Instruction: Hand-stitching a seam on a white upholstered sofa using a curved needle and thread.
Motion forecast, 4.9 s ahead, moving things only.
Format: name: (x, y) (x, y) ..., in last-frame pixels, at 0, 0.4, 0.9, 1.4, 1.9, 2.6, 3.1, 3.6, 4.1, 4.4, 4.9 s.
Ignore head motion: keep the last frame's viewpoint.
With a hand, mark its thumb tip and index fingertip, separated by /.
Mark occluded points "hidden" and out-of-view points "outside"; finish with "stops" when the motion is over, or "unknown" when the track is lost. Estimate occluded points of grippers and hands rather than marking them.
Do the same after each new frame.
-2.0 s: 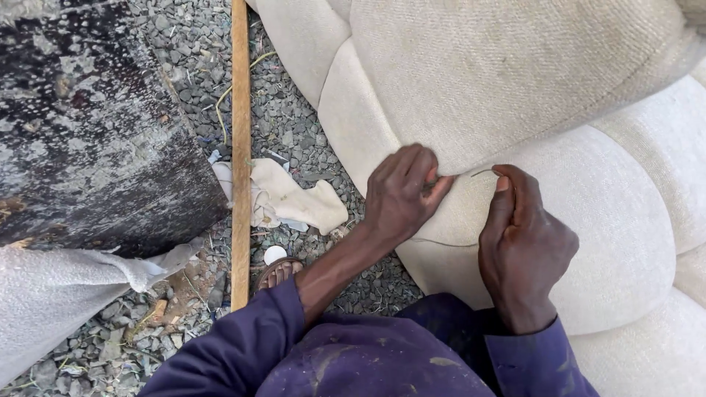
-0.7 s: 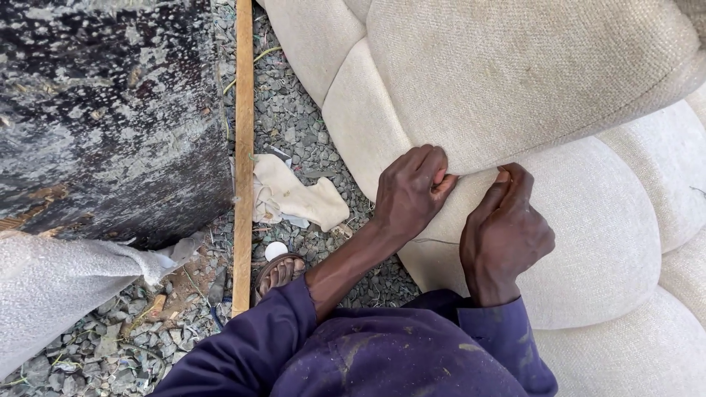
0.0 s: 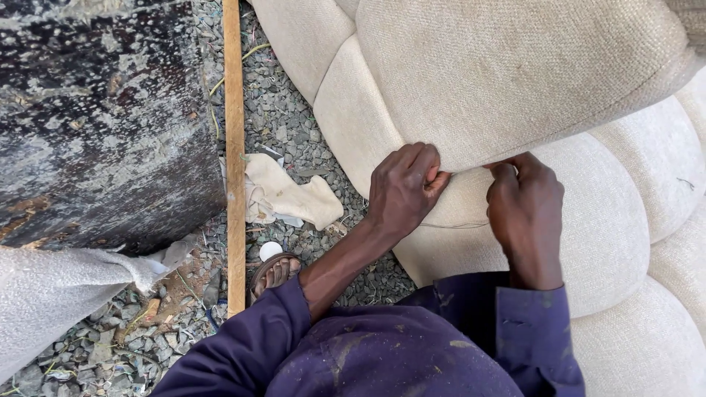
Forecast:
left hand: (440, 167)/(429, 177) (441, 169)/(430, 177) (443, 175)/(427, 180) (423, 191)/(425, 184) (424, 190)/(423, 180) (435, 178)/(440, 176) (433, 190)/(432, 184) (436, 179)/(439, 178) (441, 214)/(439, 215) (441, 215)/(435, 211) (420, 208)/(415, 212)
right hand: (504, 173)/(488, 173) (498, 166)/(513, 176) (498, 165)/(495, 194) (495, 167)/(489, 191) (503, 168)/(507, 167) (502, 167)/(499, 176) (494, 166)/(493, 188) (500, 166)/(513, 173) (500, 166)/(497, 176) (479, 181)/(483, 202) (491, 175)/(497, 186)

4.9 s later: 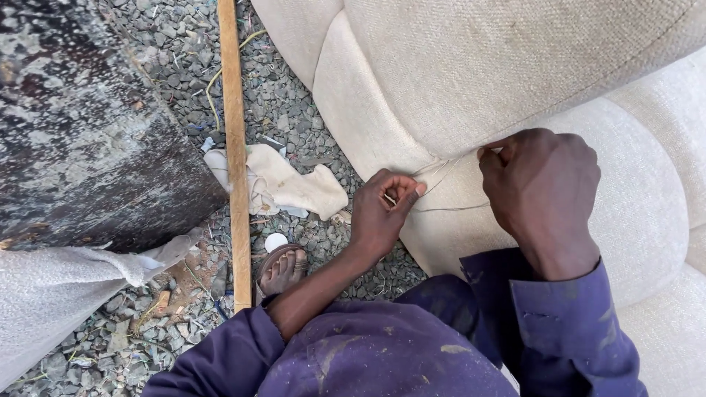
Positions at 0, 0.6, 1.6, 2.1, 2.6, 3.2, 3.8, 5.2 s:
curved metal needle: (482, 147) hidden (417, 223) hidden hidden (483, 159) stops
thin sewing thread: (446, 207) (445, 213) (391, 181) (447, 230) (430, 248) (441, 183) (438, 187) (428, 191)
left hand: (423, 192)/(417, 197) (431, 186)/(443, 175) (347, 156)/(360, 164) (371, 203)/(345, 199) (376, 208)/(343, 242) (436, 193)/(411, 216) (430, 196)/(408, 221) (424, 198)/(402, 220)
right hand: (496, 153)/(504, 165) (484, 149)/(506, 164) (453, 242)/(436, 250) unknown

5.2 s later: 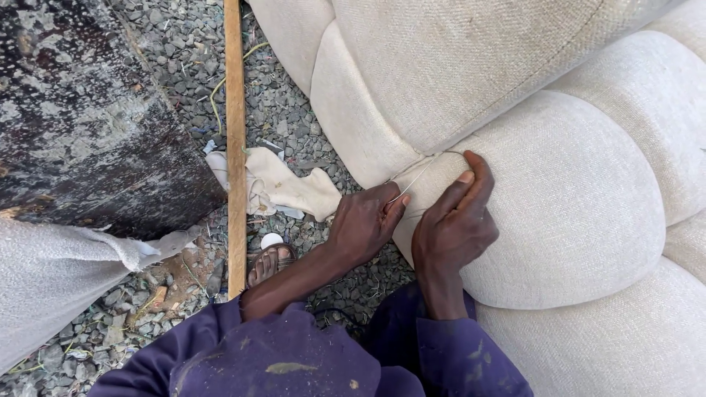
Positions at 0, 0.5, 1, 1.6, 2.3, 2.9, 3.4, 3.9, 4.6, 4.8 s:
left hand: (406, 194)/(386, 216) (405, 196)/(385, 216) (404, 194)/(385, 215) (405, 195)/(383, 218) (409, 199)/(388, 220) (415, 196)/(395, 220) (425, 205)/(404, 221) (423, 206)/(401, 221) (388, 212)/(397, 206) (368, 219)/(376, 229)
right hand: (473, 174)/(470, 150) (470, 169)/(466, 147) (461, 161)/(452, 151) (468, 169)/(464, 145) (485, 170)/(476, 147) (487, 172)/(479, 148) (473, 161)/(459, 146) (474, 162)/(474, 153) (453, 175)/(458, 158) (467, 179)/(470, 162)

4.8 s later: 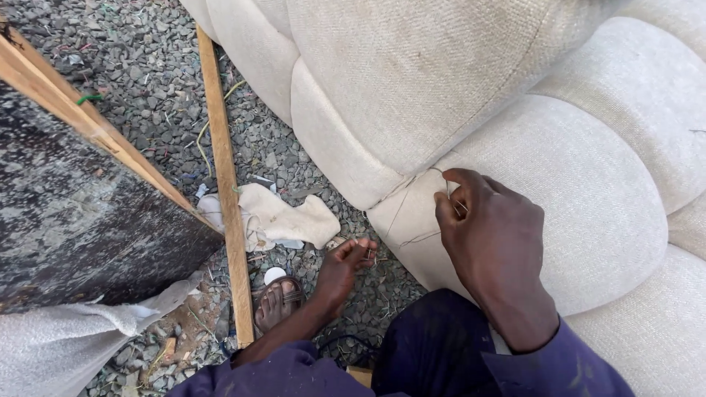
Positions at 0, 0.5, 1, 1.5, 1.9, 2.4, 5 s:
curved metal needle: (440, 172) (436, 170) (446, 169) (456, 169) (446, 173) (446, 168) hidden
thin sewing thread: (395, 221) (410, 216) (425, 216) (433, 215) (426, 217) (430, 216) (406, 185)
left hand: (363, 243)/(373, 251) (346, 212)/(323, 200) (378, 207)/(381, 188) (412, 209)/(410, 206) (410, 233)/(407, 233) (400, 203)/(414, 192) (491, 244)/(487, 227)
right hand: (446, 198)/(447, 181) (455, 198)/(454, 173) (467, 194)/(459, 179) (476, 199)/(467, 185) (464, 190)/(466, 184) (461, 172)/(465, 166) unknown

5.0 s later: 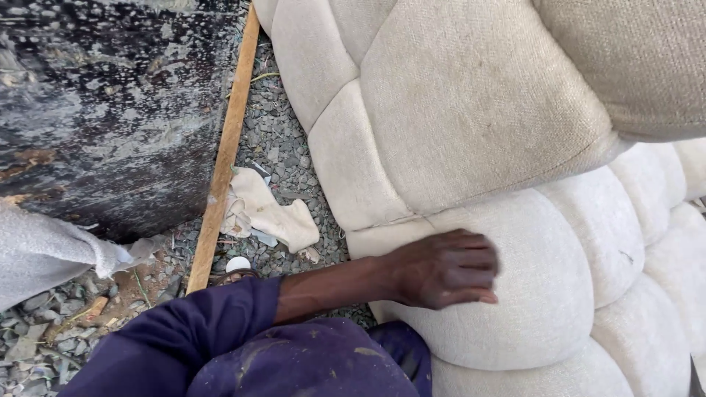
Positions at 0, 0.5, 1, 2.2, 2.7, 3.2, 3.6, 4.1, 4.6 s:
thin sewing thread: (428, 222) (405, 270) hidden (391, 215) stops
left hand: (490, 298)/(488, 282) (371, 239)/(345, 251) (395, 225)/(388, 217) (370, 217)/(354, 240) (372, 216)/(357, 240) (374, 218)/(360, 238) (373, 223)/(362, 237) (375, 224)/(362, 239) (374, 217)/(360, 240)

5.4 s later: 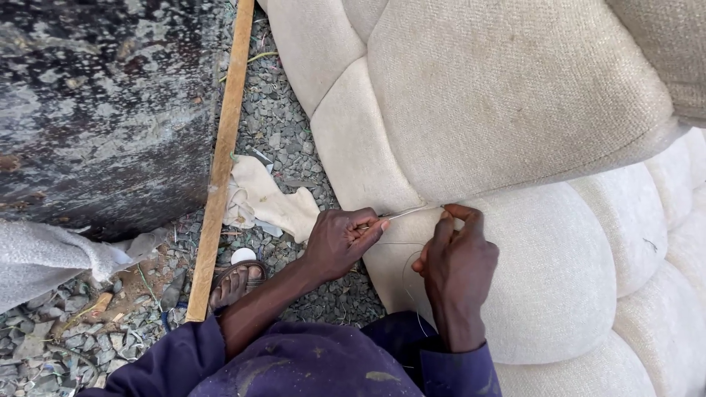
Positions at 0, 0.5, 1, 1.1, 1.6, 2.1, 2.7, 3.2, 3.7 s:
curved metal needle: (442, 206) (442, 205) (445, 203) (446, 204) (457, 214) (447, 209) (445, 210) (446, 210) (439, 210)
thin sewing thread: (406, 214) (403, 215) (403, 215) (407, 218) (419, 249) (414, 238) (405, 242) (403, 241) (409, 245)
left hand: (383, 219)/(368, 240) (381, 219)/(366, 241) (382, 220)/(368, 240) (386, 229)/(375, 248) (410, 278)/(412, 291) (396, 266)/(405, 278) (378, 256)/(383, 267) (362, 234)/(349, 219) (395, 227)/(403, 223)
right hand: (451, 219)/(447, 215) (454, 216)/(449, 215) (457, 215)/(451, 215) (451, 217)/(444, 218) (457, 239)/(469, 217) (449, 227)/(449, 219) (456, 216)/(454, 214) (460, 218)/(453, 214) (464, 218)/(454, 218)

